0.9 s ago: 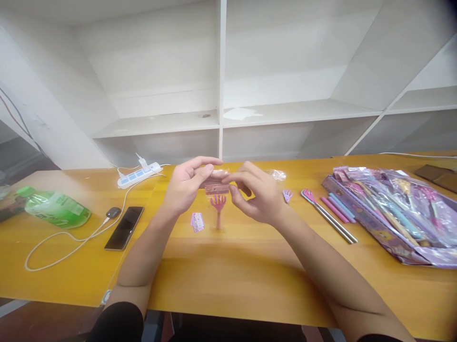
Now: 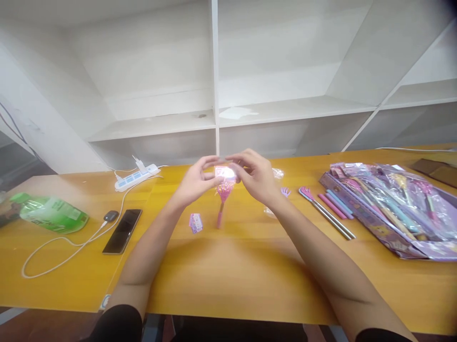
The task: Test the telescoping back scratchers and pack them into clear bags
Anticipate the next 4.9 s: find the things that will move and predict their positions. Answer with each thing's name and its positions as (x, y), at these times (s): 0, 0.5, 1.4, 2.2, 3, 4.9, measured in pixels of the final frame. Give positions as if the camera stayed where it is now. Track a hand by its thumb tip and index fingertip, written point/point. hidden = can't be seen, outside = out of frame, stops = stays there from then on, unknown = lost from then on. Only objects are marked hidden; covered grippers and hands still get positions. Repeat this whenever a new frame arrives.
left hand: (228, 179)/(224, 162) (227, 175)/(226, 169) (227, 175)/(226, 168) (229, 180)/(232, 171) (229, 186)/(232, 178) (221, 187)/(223, 187)
right hand: (230, 164)/(225, 163) (230, 168)/(225, 172) (236, 169)/(236, 168) (224, 174)/(234, 175) (220, 178)/(242, 179) (305, 198)/(312, 208)

